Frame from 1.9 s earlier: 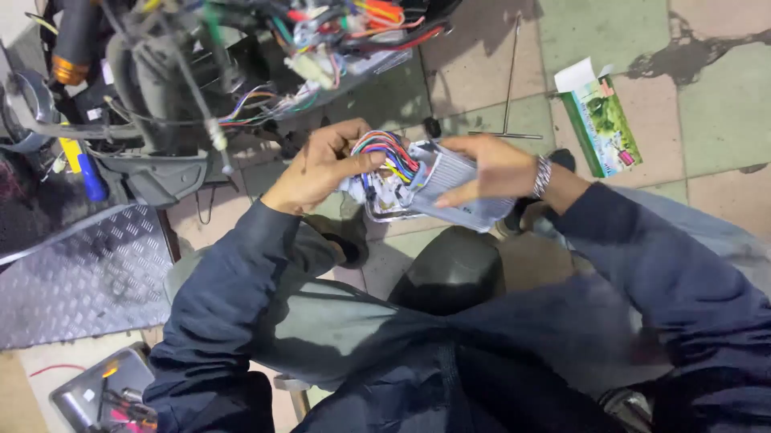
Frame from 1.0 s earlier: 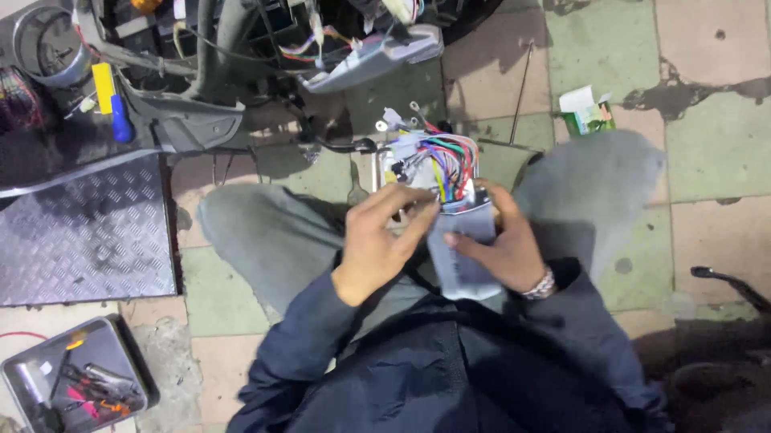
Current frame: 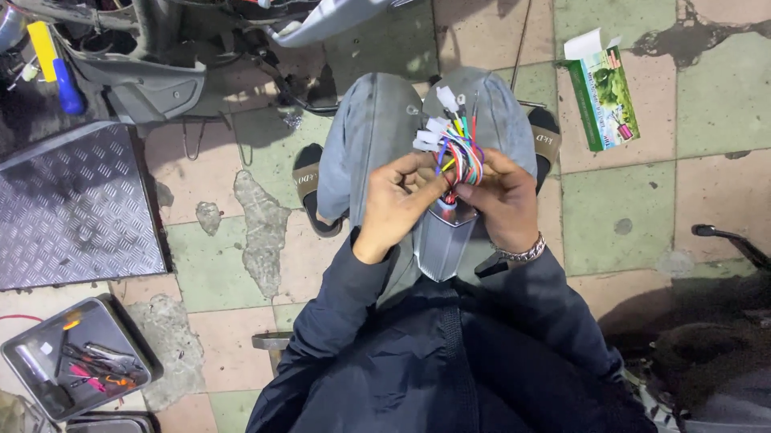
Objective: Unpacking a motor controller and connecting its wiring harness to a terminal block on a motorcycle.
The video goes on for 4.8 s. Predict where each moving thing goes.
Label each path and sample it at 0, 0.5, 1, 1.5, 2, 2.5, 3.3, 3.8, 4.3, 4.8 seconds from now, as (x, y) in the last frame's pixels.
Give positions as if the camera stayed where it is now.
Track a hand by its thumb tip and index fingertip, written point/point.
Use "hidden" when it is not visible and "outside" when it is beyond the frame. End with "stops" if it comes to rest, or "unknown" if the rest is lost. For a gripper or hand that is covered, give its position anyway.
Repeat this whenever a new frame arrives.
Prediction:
silver motor controller with coloured wires: (445, 229) (449, 238) (455, 234) (460, 234) (462, 237) (459, 239) (463, 240) (463, 239) (463, 237) (457, 236)
left hand: (448, 179)/(442, 165) (446, 195)/(455, 180) (426, 189)/(420, 171) (475, 209)/(472, 195) (482, 214)/(473, 191) (476, 208)/(465, 199) (450, 209)/(462, 217) (445, 223)/(454, 221) (462, 207)/(450, 184) (457, 210)/(441, 180)
right hand: (458, 190)/(467, 156) (458, 202)/(501, 140) (529, 176)/(533, 150) (521, 177)/(523, 139) (520, 179)/(514, 148) (477, 202)/(504, 146) (508, 175)/(507, 133) (499, 163)/(536, 125) (472, 183)/(513, 128) (463, 198)/(506, 136)

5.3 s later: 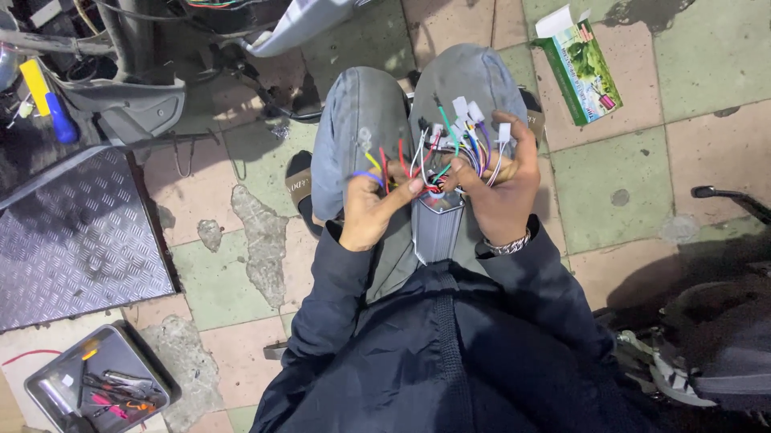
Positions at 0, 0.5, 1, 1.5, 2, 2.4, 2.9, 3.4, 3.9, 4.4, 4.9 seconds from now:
silver motor controller with coloured wires: (437, 219) (437, 219) (434, 218) (434, 220) (433, 223) (436, 215) (431, 222) (425, 228) (438, 227) (426, 258) (388, 250)
left hand: (418, 185)/(417, 174) (435, 186)/(425, 167) (403, 154)/(398, 152) (415, 168)/(411, 163) (444, 181)/(433, 166) (394, 175)/(396, 189) (355, 153)/(368, 190) (346, 115)/(342, 148) (377, 168)/(368, 204) (412, 248)/(409, 277) (342, 102)/(362, 98)
right hand: (459, 161)/(504, 114) (436, 167)/(478, 113) (449, 163)/(483, 114) (465, 166)/(489, 120) (457, 172)/(492, 118) (464, 152)/(505, 102) (460, 170)/(469, 104) (459, 193)/(469, 143) (483, 196)/(537, 140) (439, 336)/(457, 346) (387, 187)/(369, 173)

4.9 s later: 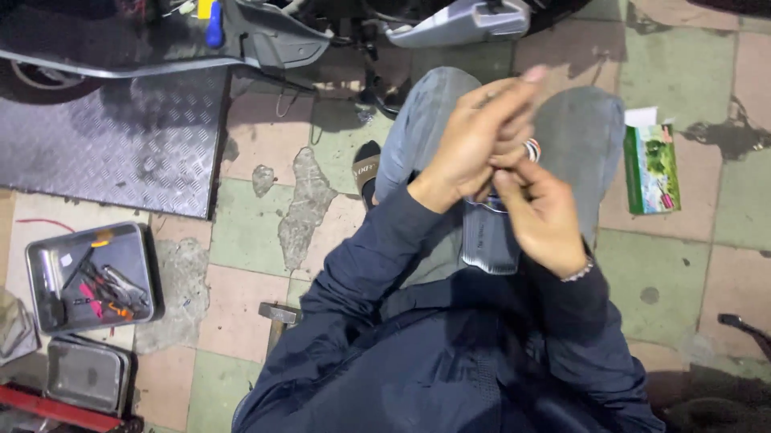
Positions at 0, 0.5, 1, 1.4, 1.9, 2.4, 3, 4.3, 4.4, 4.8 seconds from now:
silver motor controller with coloured wires: (489, 231) (509, 223) (571, 226) (551, 192) (551, 174) (545, 162) (530, 256) (500, 219) stops
yellow terminal block: hidden hidden (454, 133) (412, 176) (410, 178) (450, 112) (503, 144) (525, 121) (522, 126) (510, 129)
left hand: (526, 89)/(544, 92) (388, 110)/(386, 100) (424, 164)/(418, 149) (416, 191)/(408, 184) (415, 194)/(400, 175) (461, 146)/(458, 122) (549, 169)/(538, 153) (529, 120)/(537, 100) (527, 118)/(528, 101) (498, 0)/outside
right hand: (498, 182)/(486, 166) (550, 172)/(539, 176) (620, 231)/(606, 238) (574, 198)/(568, 188) (562, 170)/(554, 172) (556, 146)/(557, 141) (539, 171)/(548, 158) (538, 138)/(538, 123) (537, 140)/(536, 125) (540, 141)/(533, 129)

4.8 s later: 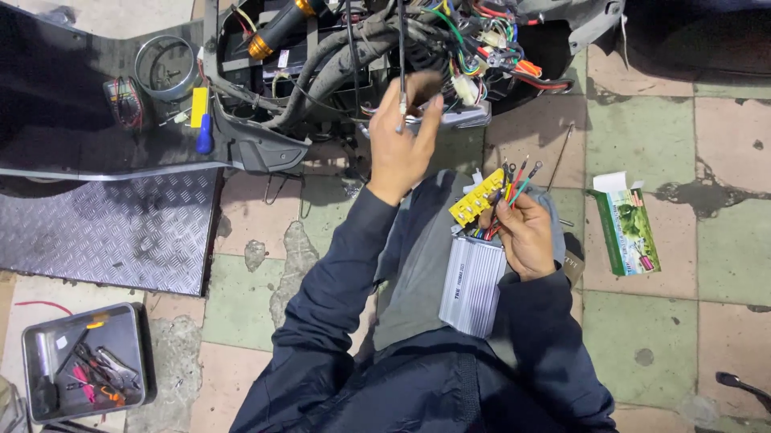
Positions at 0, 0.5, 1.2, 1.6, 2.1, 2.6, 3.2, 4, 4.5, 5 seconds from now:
motorcycle wiring bundle with red and black leads: (532, 81) (452, 102) (419, 131) (394, 156) (405, 154) (409, 147) (418, 141) (439, 120) (475, 95) (473, 95)
left hand: (438, 104)/(439, 81) (444, 88)/(451, 54) (430, 107)/(439, 87) (410, 139)/(428, 113) (397, 130)/(428, 105) (419, 99)/(420, 89) (456, 50)/(437, 47) (454, 40)/(432, 24) (445, 58)/(451, 31) (454, 31)/(437, 9)

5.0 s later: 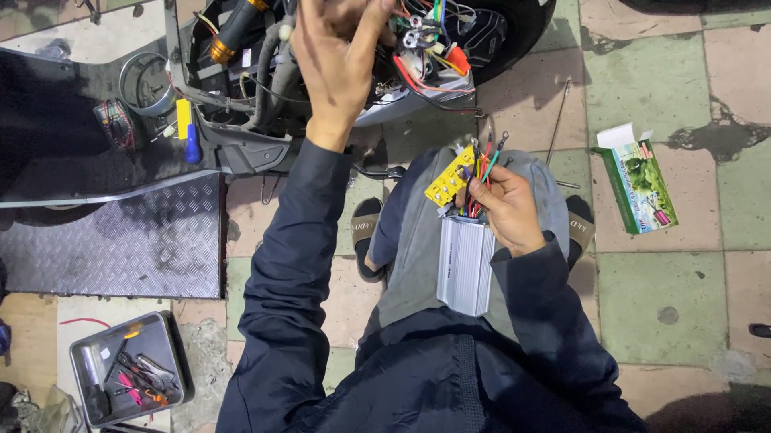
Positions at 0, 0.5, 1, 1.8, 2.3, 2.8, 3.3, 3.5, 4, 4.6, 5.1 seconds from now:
motorcycle wiring bundle with red and black leads: (410, 75) (438, 60) (413, 90) (373, 137) (379, 142) (373, 124) (373, 123) (379, 114) (447, 79) stops
left hand: (387, 6)/outside outside unknown

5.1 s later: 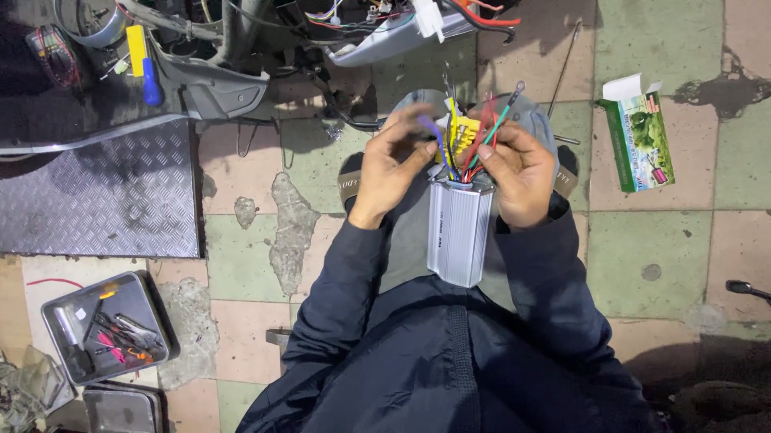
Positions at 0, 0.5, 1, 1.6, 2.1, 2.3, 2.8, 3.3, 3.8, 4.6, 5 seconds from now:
yellow terminal block: (464, 135) (423, 117) (401, 133) (429, 138) (428, 122) (431, 121) (479, 116) (467, 125) (410, 128) (427, 135) (439, 146)
motorcycle wiring bundle with red and black leads: (473, 16) (473, 16) (473, 16) (473, 16) (473, 16) (473, 16) (473, 16) (446, 39) (393, 58) (397, 55) (376, 79)
left hand: (440, 148)/(439, 129) (417, 134)/(408, 118) (399, 136)/(398, 116) (429, 144)/(427, 125) (459, 132)/(439, 108) (462, 134)/(443, 109) (487, 68)/(478, 46) (449, 64)/(445, 52) (417, 103)/(412, 92) (424, 94)/(420, 75) (419, 143)/(400, 106)
right hand: (481, 149)/(484, 141) (498, 141)/(505, 133) (472, 143)/(480, 133) (466, 139)/(481, 139) (463, 136)/(474, 127) (465, 133)/(471, 115) (521, 118)/(518, 106) (507, 123)/(504, 114) (446, 129)/(447, 114) (468, 132)/(467, 119) (477, 139)/(478, 126)

